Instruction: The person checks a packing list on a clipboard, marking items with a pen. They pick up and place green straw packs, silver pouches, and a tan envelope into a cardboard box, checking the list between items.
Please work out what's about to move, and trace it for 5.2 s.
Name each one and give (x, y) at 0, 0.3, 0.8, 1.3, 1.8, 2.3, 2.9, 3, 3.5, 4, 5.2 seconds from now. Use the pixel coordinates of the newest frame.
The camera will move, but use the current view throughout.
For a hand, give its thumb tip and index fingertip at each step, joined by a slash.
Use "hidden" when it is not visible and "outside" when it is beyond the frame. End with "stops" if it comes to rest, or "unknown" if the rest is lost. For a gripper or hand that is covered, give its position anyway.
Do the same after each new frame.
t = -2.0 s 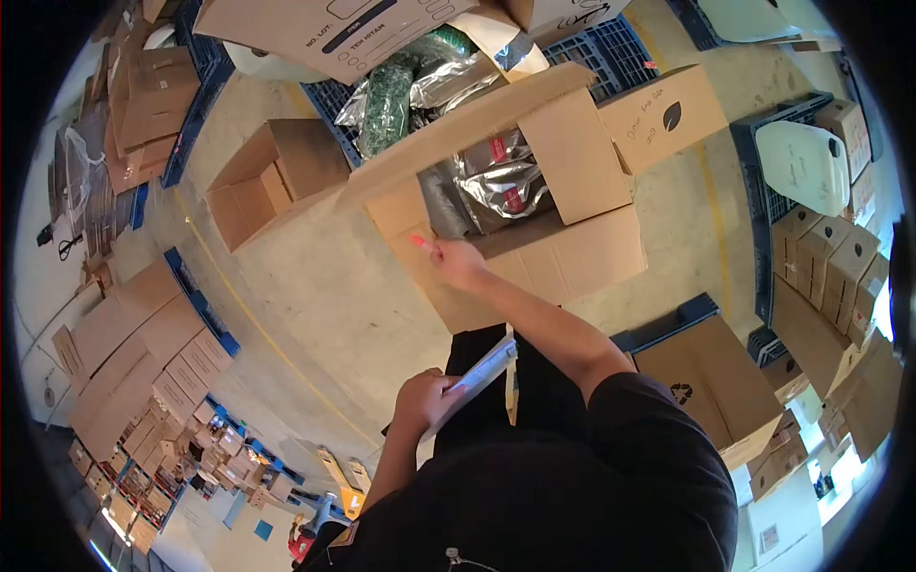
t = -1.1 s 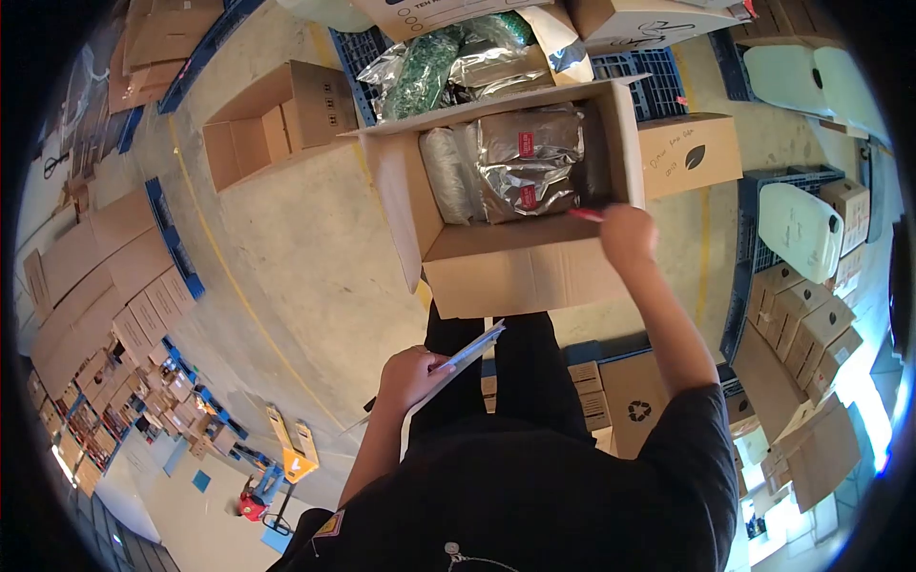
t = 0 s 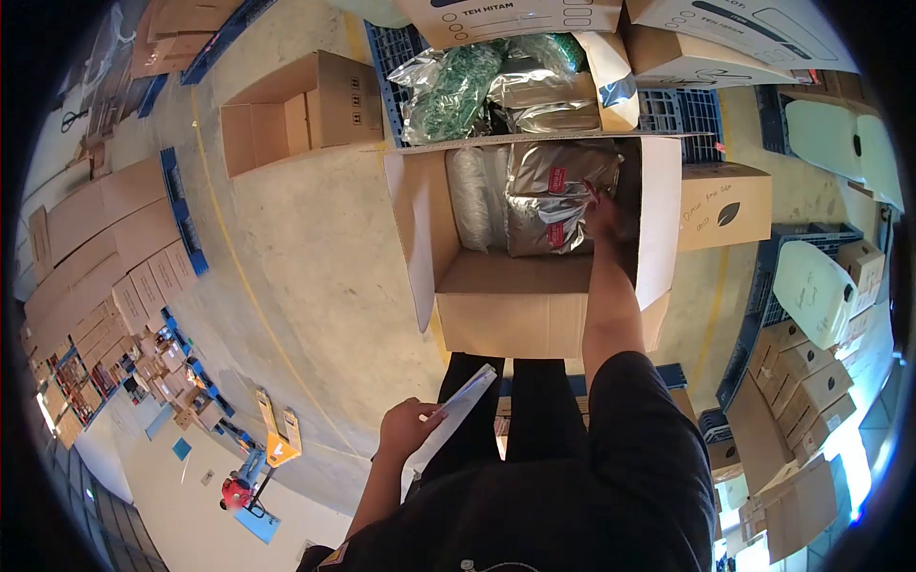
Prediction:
clipboard with packing list: (454, 415) (433, 426) (392, 417) (394, 414) (392, 419) (344, 391) (254, 440) (250, 479) outside outside (240, 446)
red pen: (591, 193) (545, 224) (733, 435) (841, 306) (802, 132) (731, 259) outside outside outside outside (244, 556)
silver pouch with red labels: (558, 197) (542, 203) (635, 315) (763, 271) (727, 143) (682, 128) stops
left hand: (445, 414)/(439, 411) (425, 413)/(417, 407) (373, 405)/(370, 402) (372, 409)/(370, 408) (368, 418)/(365, 416) (320, 407)/(327, 407) (200, 440)/(213, 418) (192, 461)/(205, 444) (183, 531)/(190, 526) (182, 542)/(191, 538) (201, 448)/(218, 426)
right hand: (589, 206)/(597, 196) (552, 239)/(555, 229) (703, 431)/(712, 430) (825, 316)/(829, 321) (789, 155)/(794, 150) (713, 265)/(707, 263) outside outside outside outside (244, 556)/(234, 549)

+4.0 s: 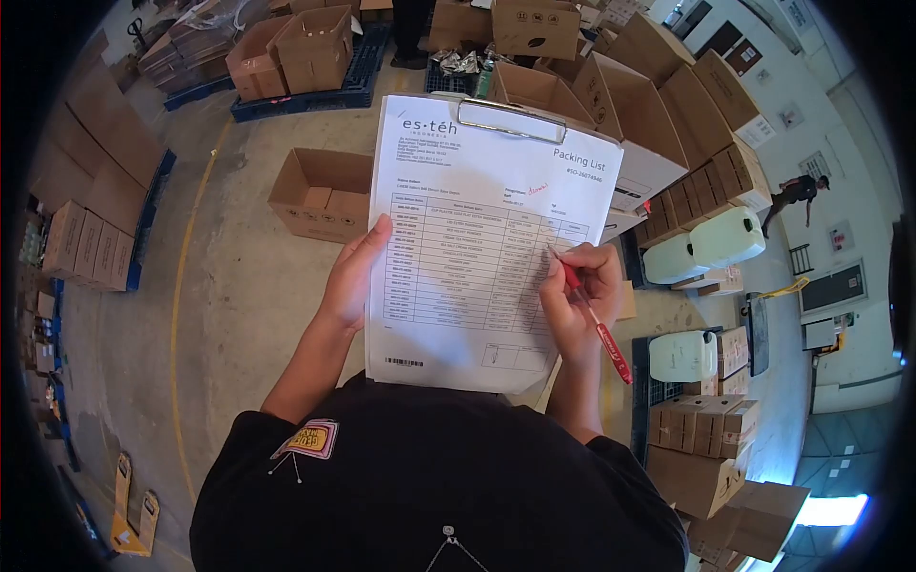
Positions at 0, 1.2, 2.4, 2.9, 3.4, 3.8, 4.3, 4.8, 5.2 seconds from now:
clipboard with packing list: (487, 246) (373, 279) (384, 243) (274, 193) (230, 91) (243, 65) (301, 76) (368, 126) (367, 127)
red pen: (591, 315) (460, 269) (353, 249) (260, 202) (214, 105) (229, 70) (283, 77) (352, 117) (354, 113)
open-top cardboard box with white printed side: (541, 90) (541, 90) (541, 90) (487, 65) (437, 49) (351, 94) (344, 155) (358, 211) (358, 211)
left hand: (381, 217)/(419, 218) (325, 258)/(345, 263) (351, 226)/(350, 233) (248, 187)/(248, 194) (210, 94)/(223, 99) (227, 66)/(229, 70) (282, 69)/(294, 76) (350, 103)/(354, 118) (357, 98)/(354, 112)
right hand: (550, 264)/(566, 260) (446, 280)/(454, 257) (415, 160)/(427, 141) (500, 82)/(507, 86) (507, 2)/(512, 12) (336, 117)/(342, 123) (353, 188)/(353, 188) (470, 184)/(481, 193) (465, 204)/(473, 216)

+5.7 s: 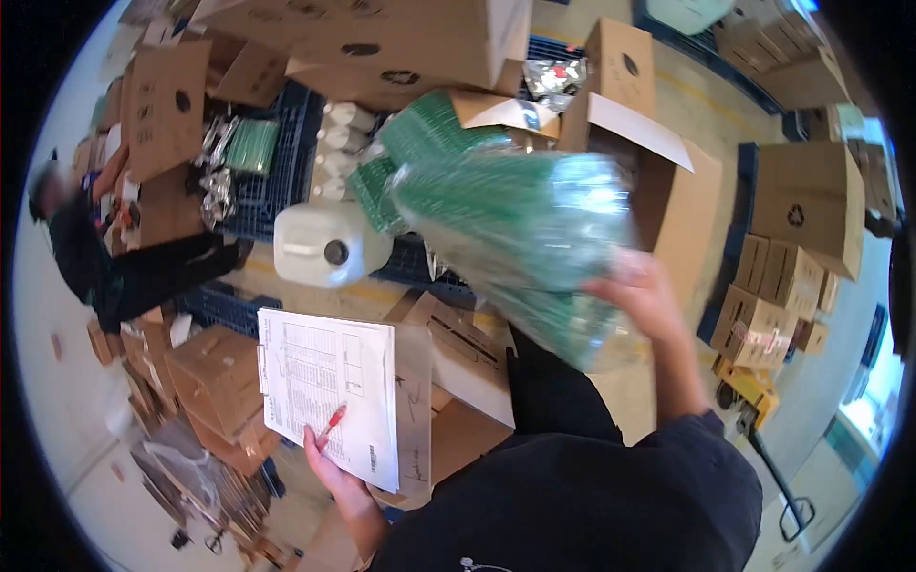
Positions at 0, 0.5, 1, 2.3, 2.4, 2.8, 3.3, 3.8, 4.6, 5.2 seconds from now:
clipboard with packing list: (341, 399) (377, 372) (403, 375) (366, 402) (364, 393) (370, 384) (369, 391) (391, 395) (405, 417) (382, 435)
red pen: (331, 425) (356, 394) (381, 400) (355, 424) (349, 418) (355, 405) (355, 411) (380, 418) (400, 450) (383, 458)
pack of green straws: (515, 236) (642, 234) (604, 184) (604, 184) (604, 184) (604, 184) hidden hidden hidden hidden
large pack of green straws: (429, 132) (429, 132) (429, 132) (391, 188) (389, 209) (681, 273) (595, 233) stops
bunch of green straw packs: (376, 193) (376, 193) (376, 193) (376, 193) (376, 193) (376, 193) (376, 193) (376, 193) (382, 173) (380, 237)
left hand: (306, 429)/(331, 408) (329, 398)/(350, 378) (351, 399)/(374, 383) (330, 430)/(346, 416) (323, 425)/(342, 408) (327, 414)/(350, 397) (328, 421)/(348, 403) (349, 427)/(364, 410) (370, 453)/(383, 445) (359, 477)/(368, 458)
right hand: (586, 288)/(607, 289) (656, 241)/(661, 238) (585, 205)/(595, 210) (408, 150)/(413, 166) (462, 158)/(473, 180) (711, 285)/(706, 317) (599, 296)/(601, 306) (430, 258)/(436, 240) (400, 191)/(415, 183) (428, 221)/(443, 235)

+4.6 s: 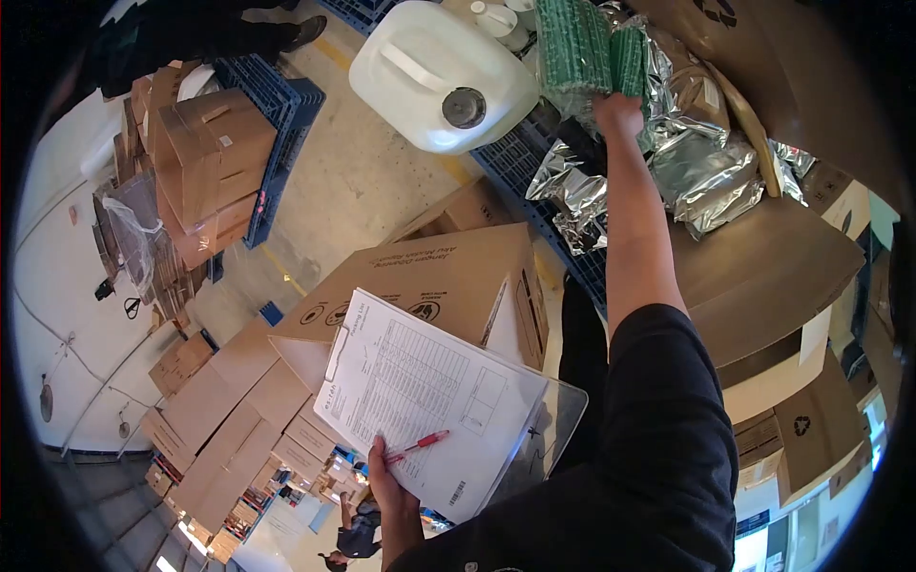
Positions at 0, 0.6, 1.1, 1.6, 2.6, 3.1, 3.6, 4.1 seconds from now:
clipboard with packing list: (441, 406) (407, 429) (415, 471) (384, 467) (456, 424) (455, 363) (484, 359) (489, 368)
red pen: (417, 448) (394, 452) (397, 478) (370, 477) (424, 443) (427, 387) (454, 383) (458, 390)
bunch of green straw packs: (587, 57) (637, 238) (760, 531) (783, 383) (740, 345) (705, 296) (707, 299) (715, 311)
left hand: (378, 440)/(392, 420) (354, 466)/(369, 437) (361, 489)/(380, 463) (343, 491)/(358, 470) (388, 457)/(411, 424) (400, 395)/(418, 365) (426, 391)/(446, 360) (430, 395)/(458, 370)
right hand: (595, 97)/(615, 103) (714, 281)/(698, 299) (762, 556)/(753, 556) (800, 395)/(788, 391) (768, 359)/(773, 353) (734, 287)/(733, 286) (735, 285)/(732, 285) (745, 300)/(745, 290)

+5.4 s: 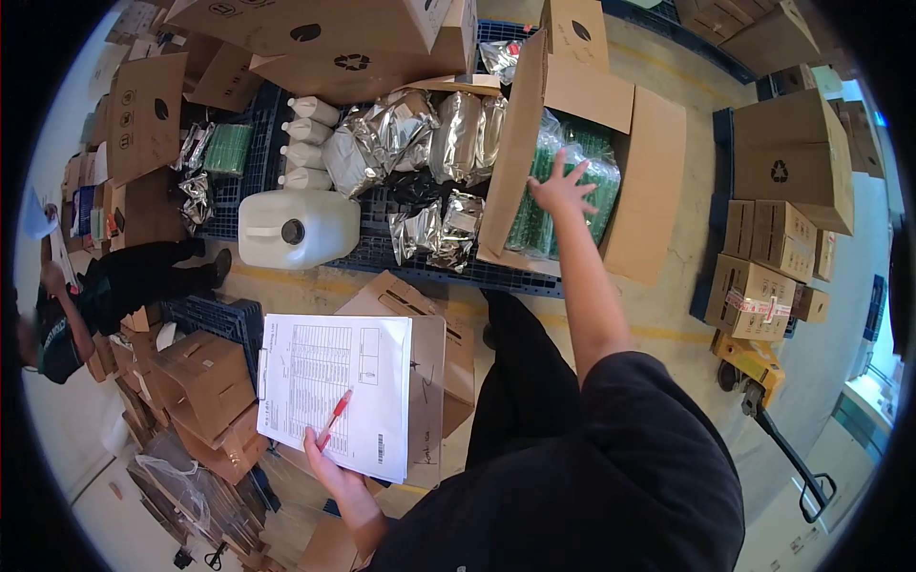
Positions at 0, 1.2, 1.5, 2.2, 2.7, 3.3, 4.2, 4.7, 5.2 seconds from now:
clipboard with packing list: (348, 395) (332, 482) (376, 571) (663, 543) (802, 433) (799, 417) (805, 400) (804, 410) (801, 417)
red pen: (334, 418) (378, 519) outside (829, 483) hidden (867, 397) (865, 390) (867, 400) (865, 393)
left hand: (307, 429)/(328, 406) (327, 522)/(316, 491) outside/(321, 554) outside/(524, 557) (697, 571)/(719, 489) (697, 564)/(710, 475) (709, 557)/(720, 474) (703, 563)/(713, 483) (705, 568)/(713, 493)
right hand: (529, 179)/(566, 152) (418, 550)/(413, 546) outside unknown

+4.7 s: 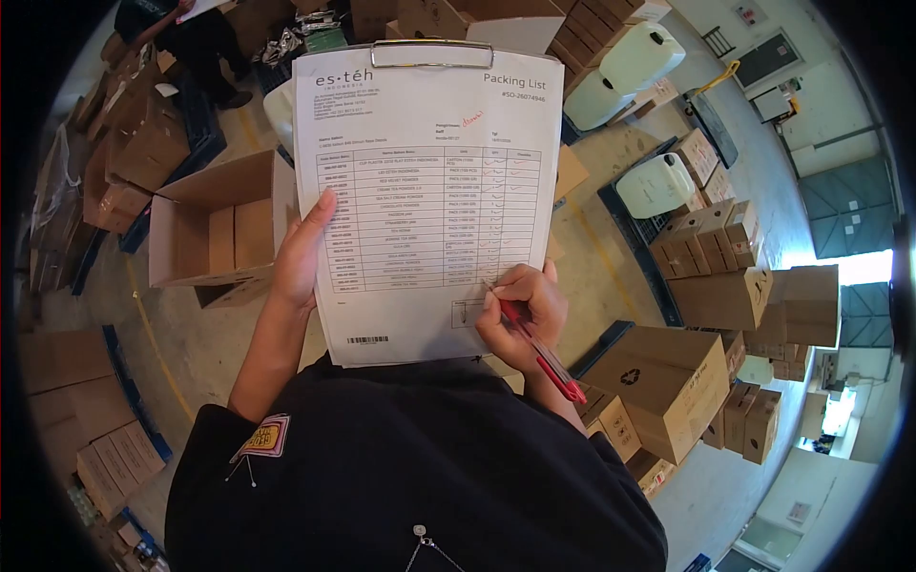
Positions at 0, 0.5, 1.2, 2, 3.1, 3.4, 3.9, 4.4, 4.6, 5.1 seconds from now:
clipboard with packing list: (425, 204) (422, 210) (329, 220) (287, 270) (274, 174) (281, 183) (300, 179) (294, 145) (313, 147) (341, 139)
red pen: (537, 345) (539, 349) (547, 311) (399, 219) (239, 197) (250, 202) (279, 196) (268, 166) (281, 161) (306, 154)
tan envelope: (451, 138) (451, 138) (451, 138) (451, 138) (451, 138) (450, 138) (438, 132) (491, 194) (481, 266) (462, 245)
left hand: (322, 193)/(358, 181) (318, 202)/(354, 187) (243, 226)/(271, 210) (223, 273)/(245, 262) (231, 179)/(241, 186) (242, 186)/(246, 197) (277, 179)/(264, 190) (264, 146)/(259, 149) (278, 134)/(275, 142) (306, 122)/(300, 129)
right hand: (492, 294)/(508, 298) (507, 292)/(523, 297) (506, 277)/(514, 268) (385, 229)/(397, 181) (389, 166)/(394, 165) (434, 148)/(450, 151) (447, 137)/(449, 138) (521, 197)/(513, 200) (512, 274)/(500, 276) (480, 258)/(474, 253)

